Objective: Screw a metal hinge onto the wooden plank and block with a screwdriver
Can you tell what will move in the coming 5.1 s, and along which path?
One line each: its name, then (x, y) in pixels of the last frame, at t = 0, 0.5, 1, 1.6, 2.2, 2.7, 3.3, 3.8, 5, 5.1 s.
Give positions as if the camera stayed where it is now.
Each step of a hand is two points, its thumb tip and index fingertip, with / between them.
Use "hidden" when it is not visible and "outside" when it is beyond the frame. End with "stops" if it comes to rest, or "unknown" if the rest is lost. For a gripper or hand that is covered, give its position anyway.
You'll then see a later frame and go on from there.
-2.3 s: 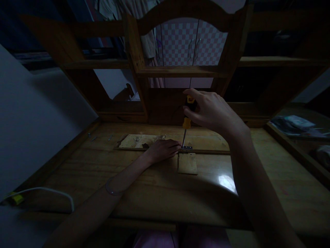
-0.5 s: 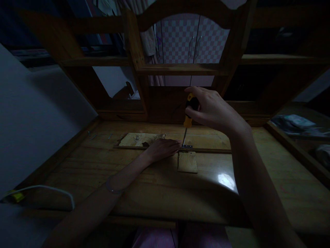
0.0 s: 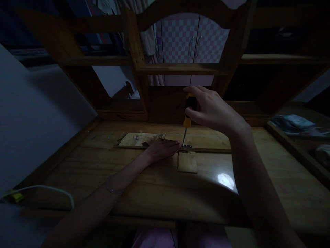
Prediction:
right hand: (187, 108)/(182, 91) (188, 108)/(182, 93) (187, 107)/(187, 93) (186, 104)/(185, 93) (182, 104)/(181, 94) (186, 104)/(184, 96) stops

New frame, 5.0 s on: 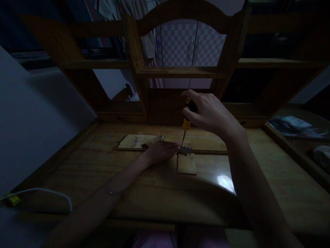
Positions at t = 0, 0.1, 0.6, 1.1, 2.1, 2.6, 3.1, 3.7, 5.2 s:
right hand: (185, 108)/(182, 97) (184, 108)/(183, 99) (186, 106)/(181, 98) (187, 111)/(180, 103) (183, 109)/(178, 93) (183, 108)/(180, 90) (183, 107)/(178, 91) (183, 107)/(177, 97) (183, 107)/(180, 97)

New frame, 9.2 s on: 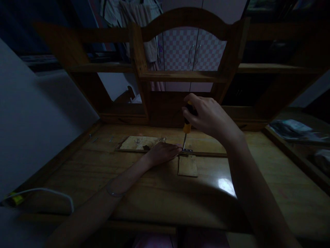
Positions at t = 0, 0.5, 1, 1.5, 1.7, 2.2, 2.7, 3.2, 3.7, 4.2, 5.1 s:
yellow and black screwdriver: (188, 125) (187, 124) (188, 124) (187, 124) (188, 124) (190, 119) (197, 112) (209, 108) (211, 108) (212, 108) (215, 108)
left hand: (176, 154)/(181, 151) (176, 154)/(181, 150) (176, 154)/(181, 151) (175, 154)/(182, 151) (175, 153)/(182, 151) (176, 154)/(182, 150) (177, 154)/(184, 150) (177, 154)/(185, 150) (178, 156)/(185, 151) (180, 164)/(192, 158) (173, 150)/(180, 148)
right hand: (186, 109)/(185, 103) (186, 111)/(182, 101) (185, 109)/(185, 104) (185, 112)/(184, 103) (186, 110)/(186, 101) (188, 104)/(190, 95) (195, 97)/(199, 88) (208, 91)/(217, 80) (211, 89)/(221, 80) (212, 88)/(222, 80) (216, 87)/(226, 78)

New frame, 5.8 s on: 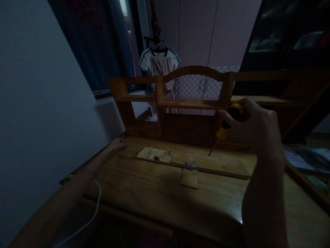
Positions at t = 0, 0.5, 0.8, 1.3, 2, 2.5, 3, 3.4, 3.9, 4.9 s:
yellow and black screwdriver: (223, 131) (221, 135) (217, 136) (219, 134) (214, 137) (204, 139) (202, 139) (201, 140) (202, 139) (198, 139)
right hand: (222, 114)/(235, 112) (218, 117)/(226, 110) (214, 120)/(223, 115) (218, 119)/(224, 114) (212, 123)/(219, 116) (203, 128)/(208, 123) (199, 130)/(204, 125) (198, 130)/(204, 126) (199, 129)/(205, 125) (193, 129)/(198, 125)

